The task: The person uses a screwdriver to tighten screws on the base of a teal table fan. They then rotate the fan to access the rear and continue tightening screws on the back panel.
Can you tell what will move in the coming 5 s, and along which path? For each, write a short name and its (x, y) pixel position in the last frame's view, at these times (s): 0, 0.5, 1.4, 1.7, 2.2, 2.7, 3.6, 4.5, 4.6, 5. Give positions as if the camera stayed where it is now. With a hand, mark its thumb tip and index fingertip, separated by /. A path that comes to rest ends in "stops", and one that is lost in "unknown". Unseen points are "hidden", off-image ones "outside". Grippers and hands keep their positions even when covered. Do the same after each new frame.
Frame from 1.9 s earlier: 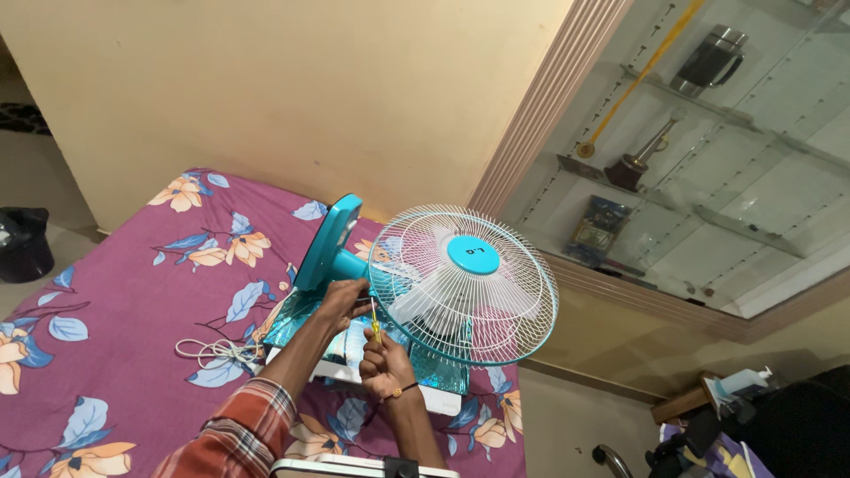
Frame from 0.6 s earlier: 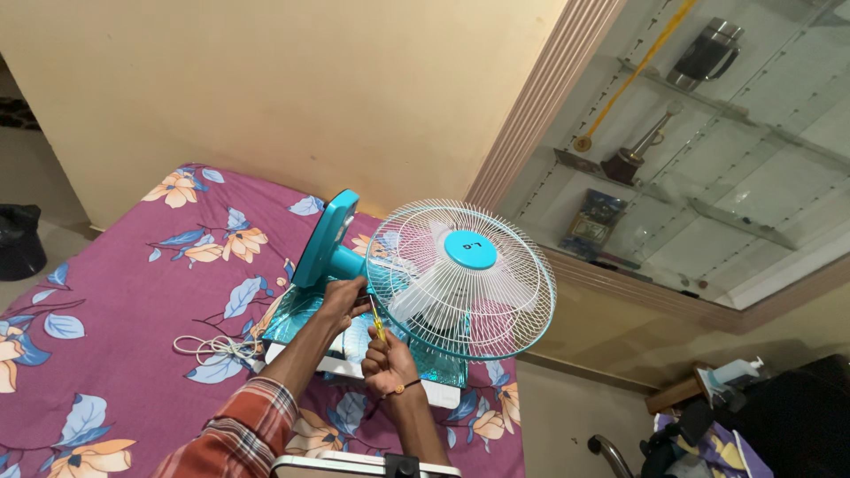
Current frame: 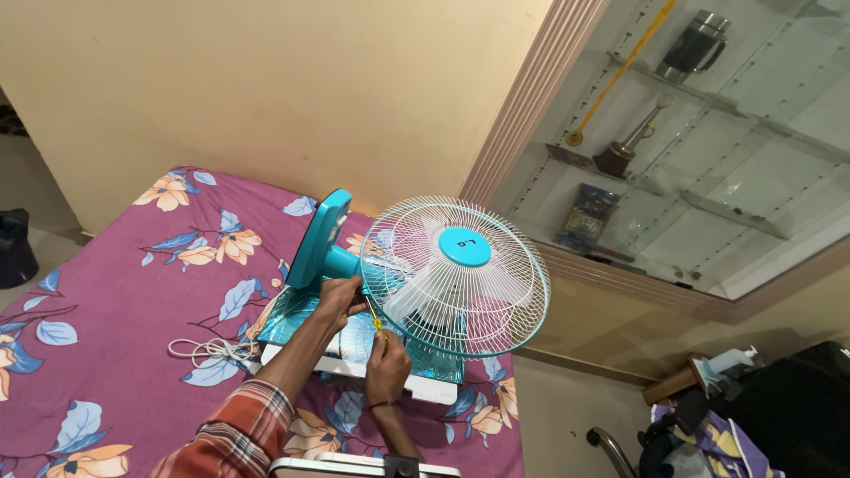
right hand: (380, 330)/(381, 329) (382, 330)/(367, 339) (375, 335)/(379, 340) (382, 324)/(366, 338) (382, 333)/(387, 348) (377, 337)/(377, 340) (378, 338)/(379, 355) (383, 336)/(373, 343) stops

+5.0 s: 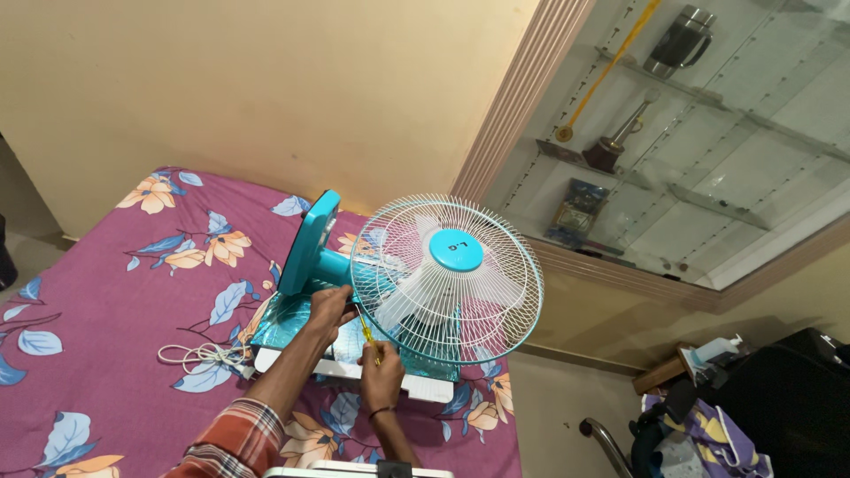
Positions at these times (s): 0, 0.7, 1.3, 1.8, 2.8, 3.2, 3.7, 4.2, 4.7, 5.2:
yellow-handled screwdriver: (367, 332) (363, 330) (366, 331) (366, 328) (363, 326) (368, 326) (371, 321) (370, 319) stops
right hand: (369, 341)/(366, 346) (372, 338)/(360, 345) (368, 344)/(370, 335) (368, 346)/(372, 328) (373, 331)/(358, 335) (374, 335)/(372, 328) (372, 333)/(379, 317) (371, 328)/(375, 317) (372, 327)/(375, 317) (369, 325)/(369, 324)

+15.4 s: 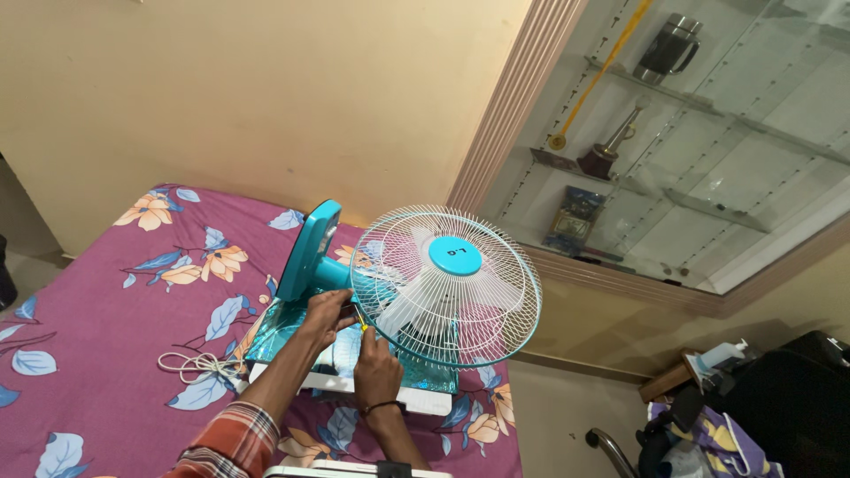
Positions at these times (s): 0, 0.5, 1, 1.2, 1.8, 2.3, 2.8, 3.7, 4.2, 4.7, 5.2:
yellow-handled screwdriver: (363, 325) (358, 331) (363, 331) (359, 328) (363, 329) (357, 329) (357, 334) (350, 332) (350, 331) (349, 337) (353, 340)
right hand: (364, 338)/(369, 334) (366, 332)/(362, 338) (374, 334)/(365, 338) (359, 339)/(360, 342) (363, 339)/(369, 338) (357, 338)/(363, 346) (364, 341)/(351, 350) (349, 348)/(357, 336) (349, 344)/(356, 341) (355, 336)/(340, 344) (362, 343)/(356, 355)

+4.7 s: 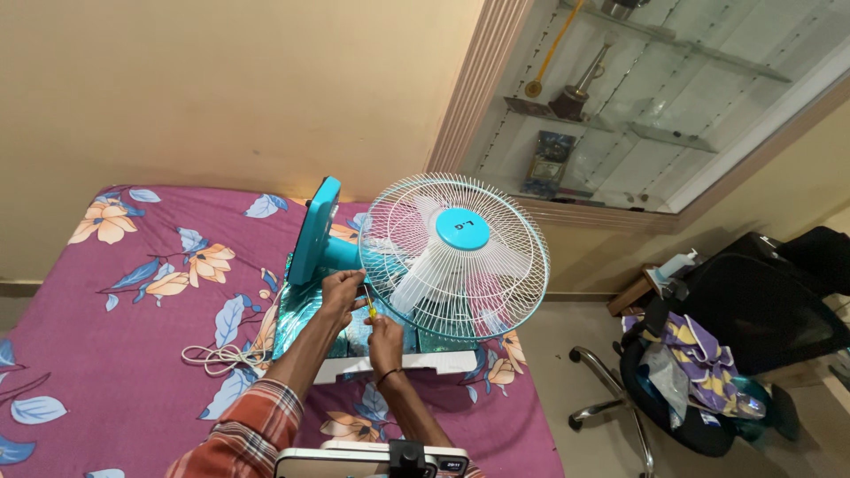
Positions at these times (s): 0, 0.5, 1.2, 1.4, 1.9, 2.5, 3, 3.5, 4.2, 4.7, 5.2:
right hand: (379, 309)/(364, 319) (386, 314)/(382, 327) (377, 319)/(386, 315) (376, 318)/(384, 321) (377, 319)/(363, 328) (389, 327)/(393, 317) (385, 325)/(391, 308) (385, 322)/(391, 308) (384, 317)/(382, 318) (393, 318)/(373, 323) (383, 322)/(387, 310)

